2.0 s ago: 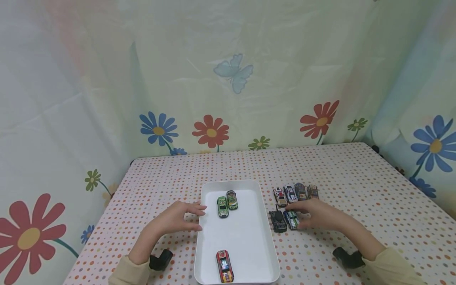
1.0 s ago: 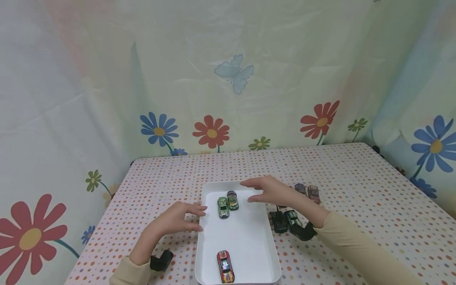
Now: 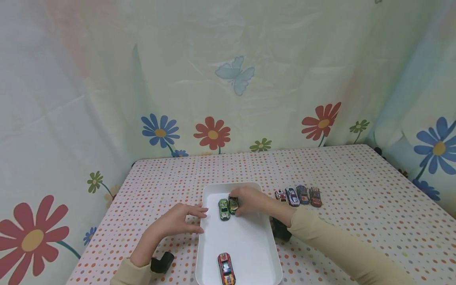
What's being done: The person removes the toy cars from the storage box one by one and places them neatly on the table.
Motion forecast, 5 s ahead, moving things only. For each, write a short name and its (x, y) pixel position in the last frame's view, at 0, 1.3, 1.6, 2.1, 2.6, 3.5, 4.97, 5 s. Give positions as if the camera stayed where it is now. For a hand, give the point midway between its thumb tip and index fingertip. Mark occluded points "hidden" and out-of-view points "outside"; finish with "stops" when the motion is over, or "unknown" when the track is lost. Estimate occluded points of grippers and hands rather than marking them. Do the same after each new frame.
olive green toy car: (234, 204) (255, 208) (281, 202) (307, 209) (310, 219) stops
right hand: (242, 206) (265, 207) (289, 202) (316, 208) (317, 218) (318, 222) (236, 257) (235, 259)

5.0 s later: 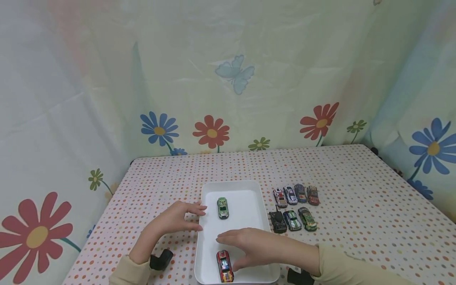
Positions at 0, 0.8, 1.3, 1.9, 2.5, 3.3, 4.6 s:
red and orange toy car: (225, 266) (225, 265) (223, 262) (223, 262) (235, 238) (320, 200) (321, 219)
right hand: (234, 256) (230, 266) (229, 262) (228, 263) (242, 238) (326, 200) (326, 219)

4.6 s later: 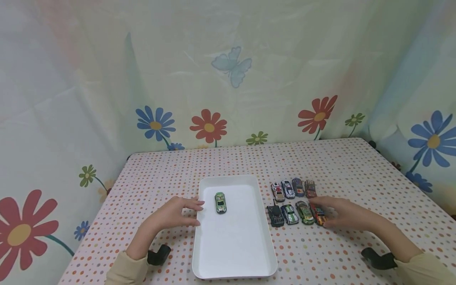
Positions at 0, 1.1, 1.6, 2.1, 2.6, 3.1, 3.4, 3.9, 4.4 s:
light green and white toy car: (220, 203) (220, 203) (220, 203) (220, 203) (220, 207) (228, 197) (258, 186) (314, 184) (326, 191)
right hand: (324, 213) (251, 183) (231, 197) (230, 202) (229, 208) (237, 197) (267, 187) (323, 184) (335, 192)

